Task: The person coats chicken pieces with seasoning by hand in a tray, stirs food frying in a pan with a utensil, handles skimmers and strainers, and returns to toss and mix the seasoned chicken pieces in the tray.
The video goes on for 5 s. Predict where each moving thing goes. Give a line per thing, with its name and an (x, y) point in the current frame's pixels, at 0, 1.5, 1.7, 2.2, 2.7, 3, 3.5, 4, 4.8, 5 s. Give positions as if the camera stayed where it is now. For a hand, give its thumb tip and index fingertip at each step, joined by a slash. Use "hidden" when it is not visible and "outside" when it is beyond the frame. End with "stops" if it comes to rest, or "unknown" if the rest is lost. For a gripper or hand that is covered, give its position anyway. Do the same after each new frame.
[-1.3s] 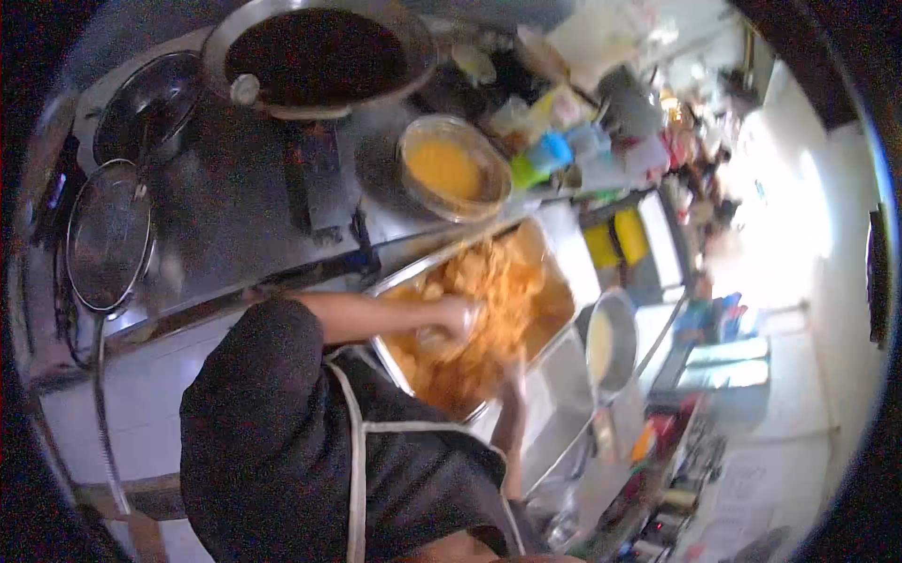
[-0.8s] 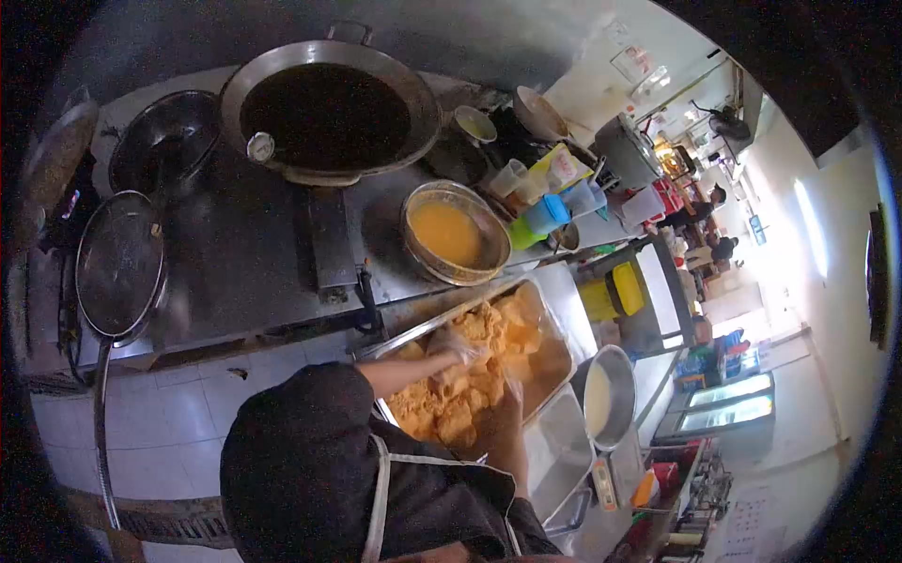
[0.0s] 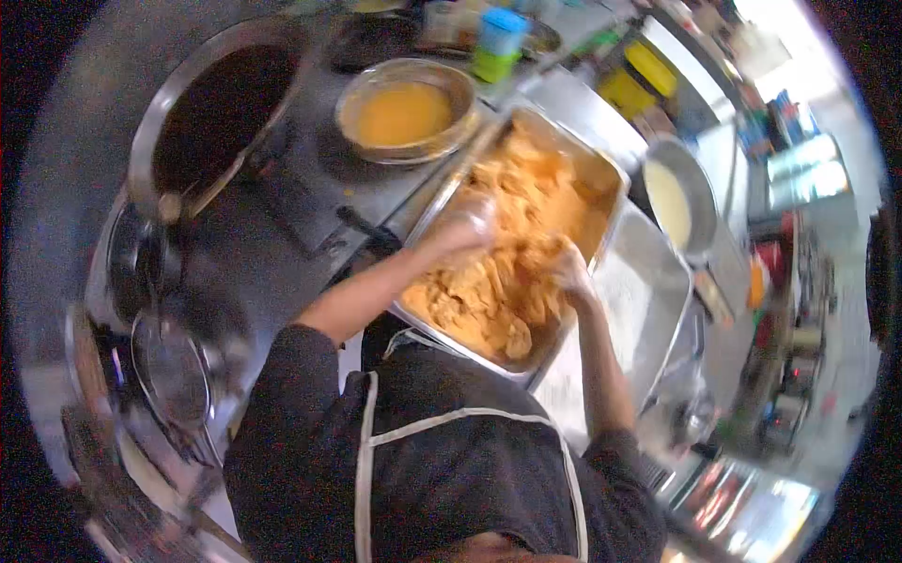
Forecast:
left hand: (498, 229)/(489, 218) (519, 198)/(505, 191) (522, 189)/(511, 183) (492, 260)/(503, 230) (454, 285)/(456, 287) (447, 253)/(454, 253) (486, 235)/(487, 222) (464, 275)/(462, 265) (512, 237)/(513, 252) (521, 249)/(521, 246)
right hand: (543, 259)/(547, 244) (553, 228)/(547, 219) (526, 212)/(518, 206) (516, 265)/(525, 250) (512, 226)/(517, 214) (490, 244)/(484, 242) (527, 235)/(518, 230) (557, 237)/(564, 209) (537, 251)/(533, 248) (553, 250)/(542, 239)

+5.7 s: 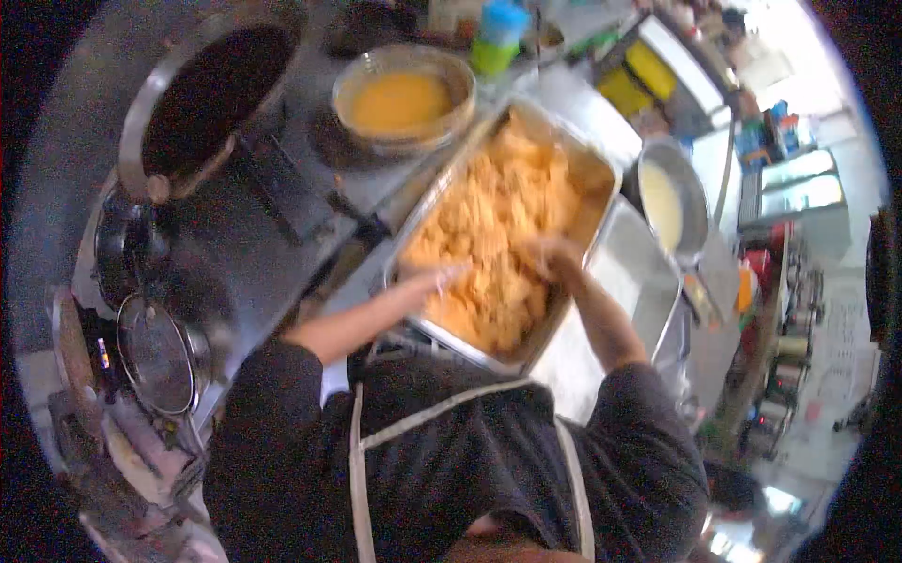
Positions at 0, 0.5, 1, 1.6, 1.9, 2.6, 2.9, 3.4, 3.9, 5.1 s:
pile of seasoned chicken pieces: (490, 253) (489, 235) (498, 253) (507, 247) (505, 259) (500, 244) (493, 253) (492, 251) (493, 248) (487, 264)
left hand: (460, 274)/(467, 267) (485, 262)/(498, 274) (446, 257)/(454, 257) (485, 280)/(469, 274) (495, 282)/(494, 276) (454, 276)/(446, 248) (473, 248)/(467, 236) (494, 238)/(483, 240) (491, 258)/(495, 245) (511, 231)/(493, 225)
right hand: (533, 239)/(517, 239) (514, 247)/(507, 234) (524, 275)/(546, 239) (521, 299)/(510, 296) (524, 294)/(512, 280) (501, 307)/(516, 283) (536, 259)/(548, 251) (517, 258)/(511, 260) (535, 279)/(541, 262) (519, 253)/(521, 241)

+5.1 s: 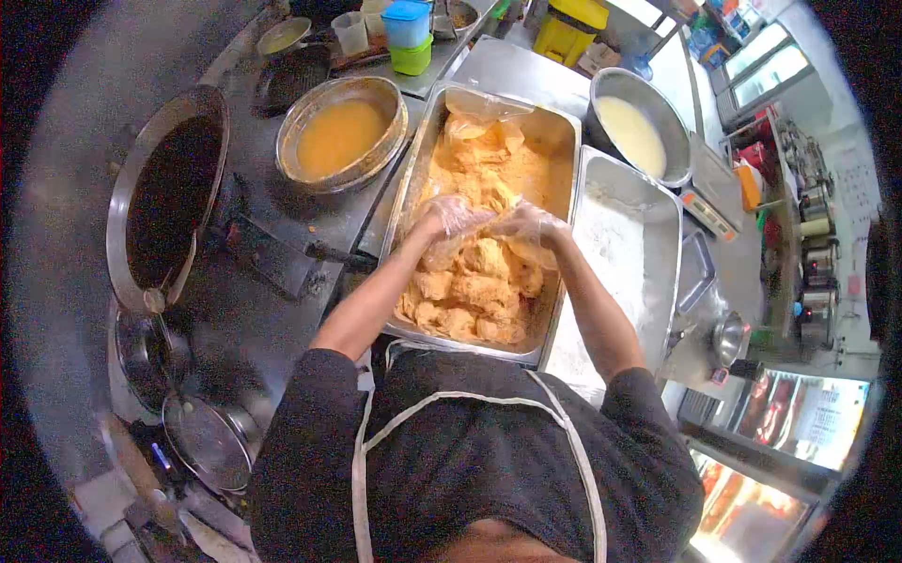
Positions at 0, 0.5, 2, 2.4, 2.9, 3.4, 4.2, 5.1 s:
left hand: (485, 220)/(468, 220) (461, 210)/(431, 175) (433, 242)/(420, 216) (459, 223)/(424, 217) (465, 199)/(468, 195) (453, 155)/(453, 176) (473, 171)/(470, 167) (465, 192)/(429, 166)
right hand: (499, 240)/(499, 227) (519, 173)/(521, 161) (502, 238)/(497, 230) (512, 215)/(512, 209) (516, 200)/(501, 194) (535, 182)/(529, 181) (500, 188)/(496, 181) (513, 122)/(518, 123)

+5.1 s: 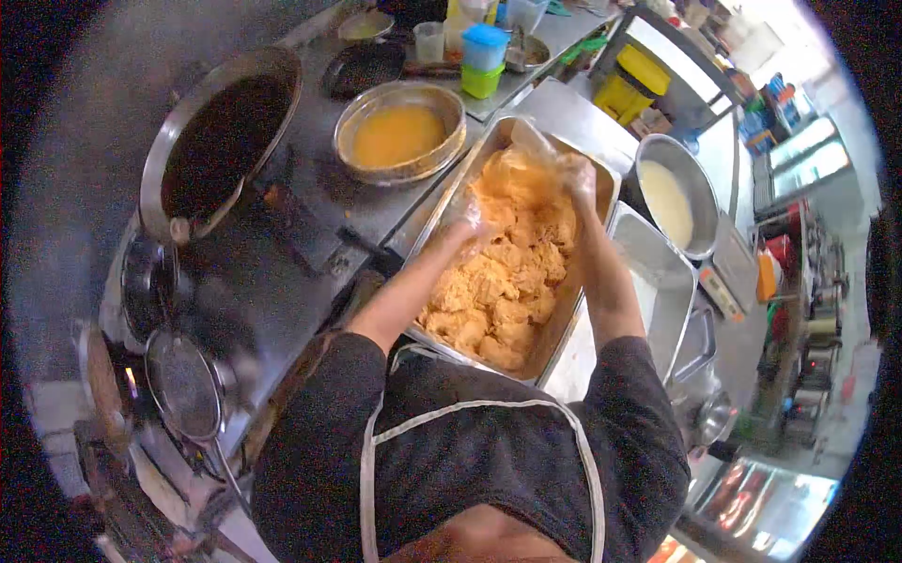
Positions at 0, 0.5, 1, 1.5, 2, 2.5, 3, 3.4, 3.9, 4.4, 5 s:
pile of seasoned chicken pieces: (498, 281) (498, 284) (495, 282) (499, 269) (497, 290) (496, 282) (501, 276) (500, 278) (506, 274) (506, 273) (512, 260)
clear plastic bag of orange seasoning: (527, 163) (538, 147) stops
left hand: (501, 218)/(474, 186) (500, 222)/(474, 192) (509, 198)/(499, 194) (511, 181)/(505, 174) (527, 215)/(523, 219) (499, 234)/(498, 241) (514, 204)/(515, 188) (490, 253)/(484, 244) (508, 263)/(500, 265) (515, 226)/(519, 221) (488, 289)/(471, 280)
right hand: (561, 164)/(565, 166) (573, 167)/(579, 174) (526, 214)/(525, 213) (553, 214)/(551, 205) (530, 226)/(530, 232) (530, 247)/(535, 253) (559, 217)/(551, 219) (527, 276)/(529, 270) (522, 286)/(514, 274) (535, 251)/(538, 233) (518, 306)/(511, 298)

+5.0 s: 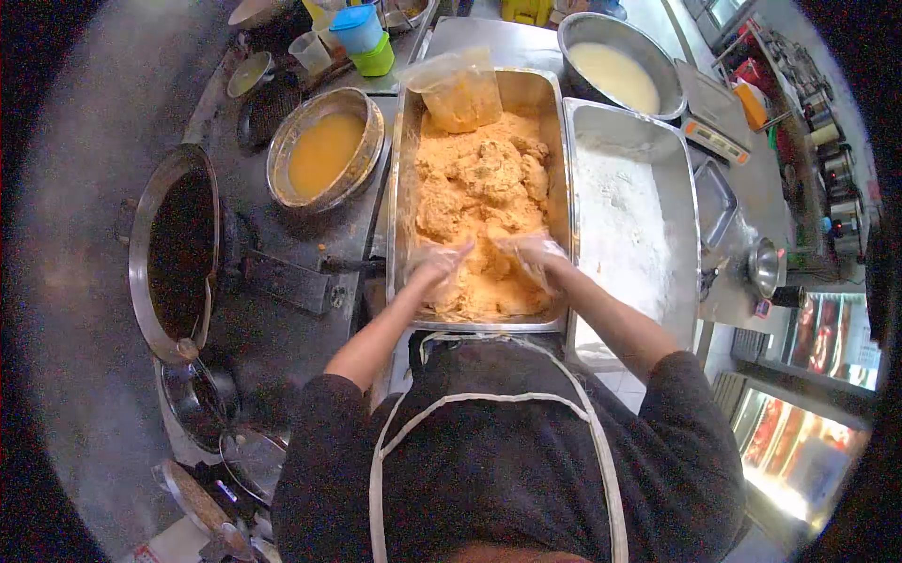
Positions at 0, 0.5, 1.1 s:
left hand: (474, 251)/(458, 248) (461, 221)/(453, 221) (455, 229)/(431, 202)
right hand: (510, 253)/(501, 248) (482, 229)/(479, 235) (526, 224)/(530, 214)

